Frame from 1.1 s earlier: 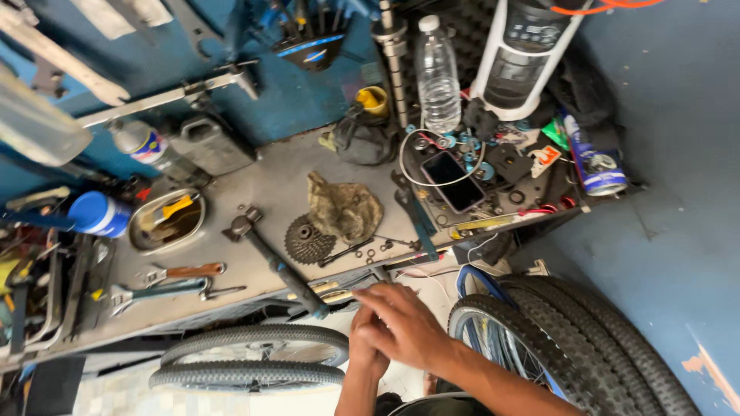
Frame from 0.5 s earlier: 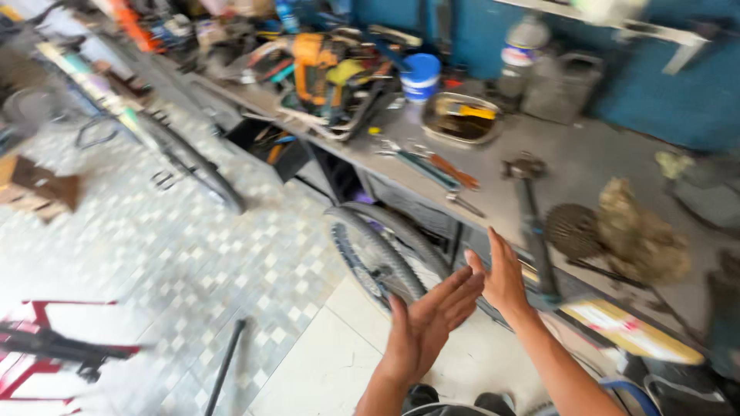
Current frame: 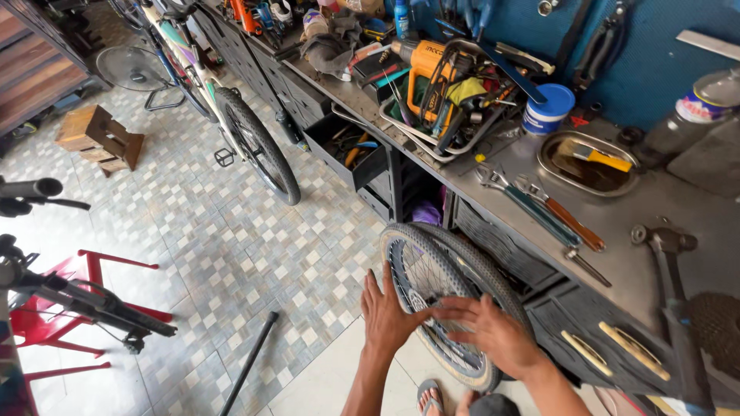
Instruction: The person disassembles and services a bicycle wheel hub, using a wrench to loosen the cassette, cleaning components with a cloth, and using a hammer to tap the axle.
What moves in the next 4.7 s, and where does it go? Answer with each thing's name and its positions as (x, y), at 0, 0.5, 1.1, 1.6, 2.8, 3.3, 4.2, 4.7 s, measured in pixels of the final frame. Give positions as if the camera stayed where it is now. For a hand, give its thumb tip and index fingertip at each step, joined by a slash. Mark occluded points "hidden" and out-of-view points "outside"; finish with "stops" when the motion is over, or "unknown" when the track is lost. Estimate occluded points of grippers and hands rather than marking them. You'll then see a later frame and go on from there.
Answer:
metal tray full of tools: (451, 104) (451, 104) (451, 104) (446, 104) (429, 68) (444, 80) (432, 92) (432, 92)
orange heat gun: (428, 67) (428, 67) (428, 67) (428, 67) (428, 39) (431, 49) (428, 62) (433, 59)
left hand: (431, 313)/(382, 262) (409, 204)/(405, 203) (426, 141)/(429, 149) (403, 124)/(403, 134) (395, 82)/(393, 86) (411, 106)/(409, 110) (398, 56)/(397, 60) (423, 44)/(423, 52)
right hand: (488, 300)/(447, 302) (506, 233)/(490, 231) (473, 153)/(493, 150) (479, 151)/(488, 155) (463, 89)/(453, 98) (477, 117)/(476, 123) (427, 85)/(447, 73) (435, 77)/(452, 60)

